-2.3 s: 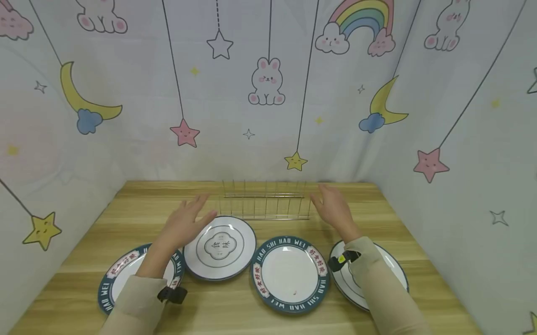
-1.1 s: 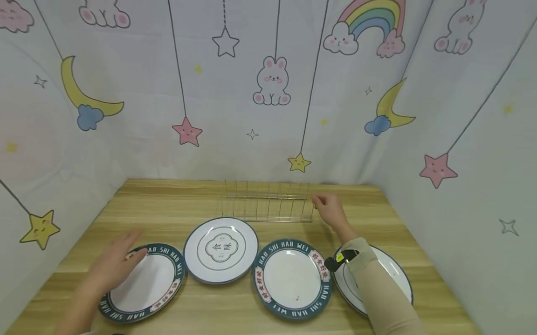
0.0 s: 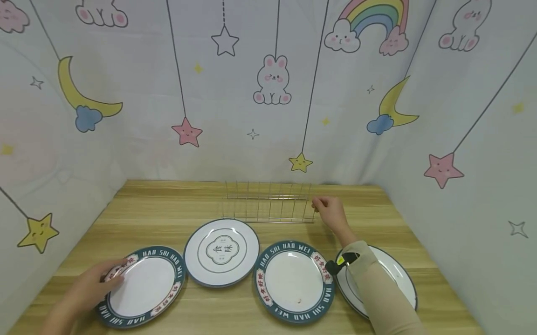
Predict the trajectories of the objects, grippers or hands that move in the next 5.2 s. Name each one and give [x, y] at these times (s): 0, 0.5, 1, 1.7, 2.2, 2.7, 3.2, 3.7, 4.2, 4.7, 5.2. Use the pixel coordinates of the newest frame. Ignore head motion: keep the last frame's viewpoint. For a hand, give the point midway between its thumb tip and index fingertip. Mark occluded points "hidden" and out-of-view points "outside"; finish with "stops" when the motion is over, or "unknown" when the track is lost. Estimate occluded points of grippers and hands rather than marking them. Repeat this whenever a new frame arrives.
white plate with wide teal lettered rim: [141, 286] [142, 286] [141, 282] [139, 276] [138, 256] [148, 237] [166, 218] [183, 203] [195, 193] [203, 186] [210, 184]
left hand: [127, 265] [123, 268] [118, 268] [112, 261] [105, 248] [115, 233] [134, 216] [154, 201] [168, 190] [179, 184] [187, 182]

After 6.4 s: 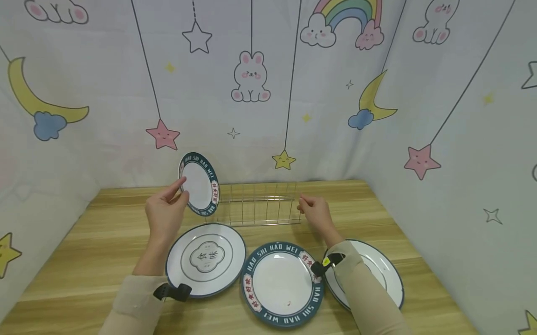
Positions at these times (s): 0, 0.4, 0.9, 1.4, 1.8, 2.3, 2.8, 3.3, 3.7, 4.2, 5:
white plate with wide teal lettered rim: [199, 184] [204, 184] [213, 189] [215, 191] [212, 191] [210, 191] stops
left hand: [183, 183] [188, 183] [196, 187] [200, 189] [201, 190] [198, 193] [182, 203] [179, 225] [178, 236] [176, 244] [175, 246]

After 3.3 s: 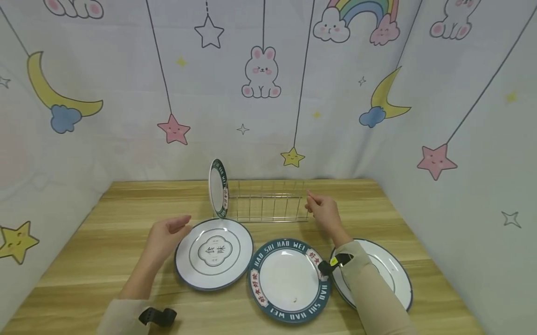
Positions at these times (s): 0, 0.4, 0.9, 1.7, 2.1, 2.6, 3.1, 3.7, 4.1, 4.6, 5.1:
white plate with thin blue rim and central emblem: [215, 251] [215, 251] [215, 251] [215, 251] [212, 252] [212, 251] [212, 251] [208, 254] [206, 255] [207, 251] [207, 235]
left hand: [188, 220] [187, 230] [185, 238] [184, 240] [184, 241] [181, 240] [181, 241] [176, 241] [174, 242] [174, 238] [172, 226]

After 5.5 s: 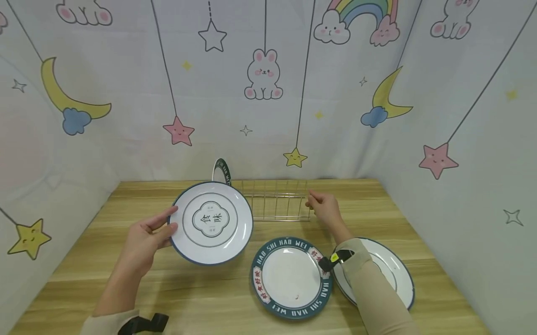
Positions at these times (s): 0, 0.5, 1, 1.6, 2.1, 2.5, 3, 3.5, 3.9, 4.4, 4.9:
white plate with thin blue rim and central emblem: [211, 220] [210, 207] [211, 193] [211, 180] [208, 173] [211, 172] [217, 174] [216, 173] [215, 174] [221, 181] [225, 182]
left hand: [175, 214] [175, 205] [178, 192] [182, 181] [185, 176] [190, 173] [192, 171] [192, 168] [190, 166] [201, 169] [209, 170]

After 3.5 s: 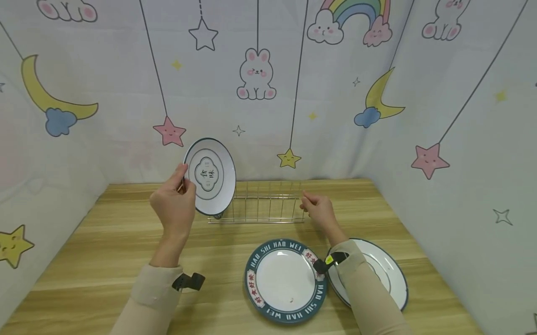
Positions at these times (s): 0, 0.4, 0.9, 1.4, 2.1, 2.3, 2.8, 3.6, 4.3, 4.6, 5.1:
white plate with thin blue rim and central emblem: [208, 175] [207, 176] [213, 183] [218, 184] [224, 195] [224, 195] [224, 192] [226, 188] stops
left hand: [183, 171] [181, 168] [192, 171] [201, 172] [211, 180] [213, 180] [215, 182] [218, 189] [220, 196] [226, 202] [235, 217]

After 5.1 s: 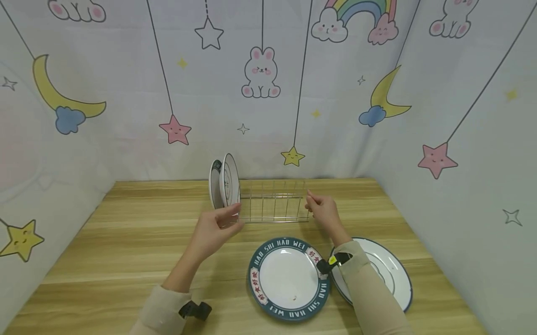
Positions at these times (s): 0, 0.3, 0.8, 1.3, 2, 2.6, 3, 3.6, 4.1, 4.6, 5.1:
white plate with wide teal lettered rim: [289, 278] [289, 278] [289, 278] [289, 278] [289, 278] [289, 278] [290, 278] [284, 276] [281, 264] [276, 255] [271, 243]
left hand: [238, 214] [243, 220] [247, 230] [250, 238] [255, 248] [258, 255] [258, 256] [255, 252] [251, 242] [248, 234] [243, 225]

